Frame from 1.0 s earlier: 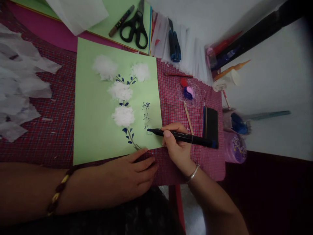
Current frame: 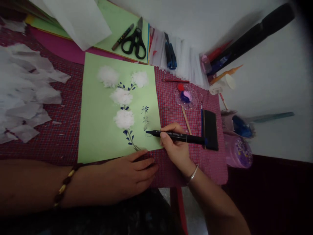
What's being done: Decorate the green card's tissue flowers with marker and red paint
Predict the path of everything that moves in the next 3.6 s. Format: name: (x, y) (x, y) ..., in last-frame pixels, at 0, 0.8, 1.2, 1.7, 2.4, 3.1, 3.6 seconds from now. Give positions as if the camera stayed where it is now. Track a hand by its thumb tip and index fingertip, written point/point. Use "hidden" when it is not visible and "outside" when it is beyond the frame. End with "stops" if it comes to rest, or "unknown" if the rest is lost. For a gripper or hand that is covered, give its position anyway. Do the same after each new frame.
black marker with blue tip: (178, 137) (176, 137) (177, 138) (179, 136) (180, 138) (213, 202) (217, 182)
black marker cap: hidden hidden hidden hidden hidden (135, 173) (131, 210)
left hand: (141, 185)/(153, 180) (142, 185)/(153, 179) (141, 185)/(153, 179) (141, 184)/(153, 179) (141, 185)/(153, 180) (150, 188)/(130, 195) (145, 202)/(131, 198)
right hand: (161, 132)/(163, 134) (159, 133)/(161, 135) (161, 134)/(162, 136) (164, 133)/(165, 137) (162, 134)/(164, 135) (174, 162)/(171, 162) (188, 150)/(188, 148)

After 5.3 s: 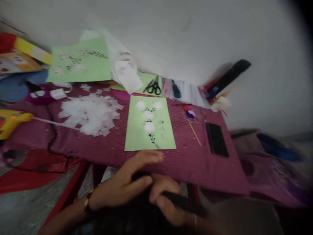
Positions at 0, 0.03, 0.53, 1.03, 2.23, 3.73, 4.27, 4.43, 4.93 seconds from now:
green card with tissue flowers: (149, 121) (149, 121) (149, 121) (150, 120) (130, 102) (151, 97) (151, 97) (151, 99) (151, 96)
black marker with blue tip: (182, 202) (182, 196) (183, 121) stops
left hand: (149, 176)/(161, 162) (147, 167)/(157, 152) (124, 138)/(122, 131) (135, 126)/(137, 122) (101, 102)/(109, 104) (138, 106)/(137, 109) (138, 105)/(137, 108) (139, 105)/(137, 108) (135, 103)/(137, 108)
right hand: (155, 191)/(145, 193) (159, 190)/(148, 192) (185, 118)/(178, 118) (174, 132)/(171, 123) (154, 99)/(151, 98) (175, 118)/(171, 115) (177, 117)/(173, 117) (178, 116)/(174, 118) (177, 118)/(174, 119)

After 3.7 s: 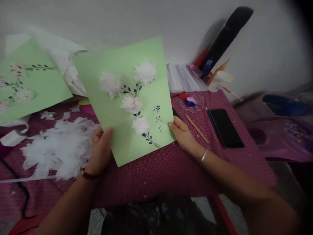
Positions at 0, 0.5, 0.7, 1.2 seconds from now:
green card with tissue flowers: (131, 104) (128, 103) (129, 105) (124, 102)

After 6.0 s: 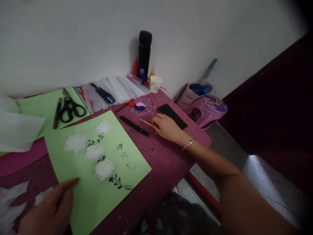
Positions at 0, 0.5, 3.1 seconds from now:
black marker with blue tip: (134, 126) (135, 123) (123, 127)
right hand: (153, 126)/(153, 127) (138, 130)/(133, 124) (157, 101)/(158, 104)

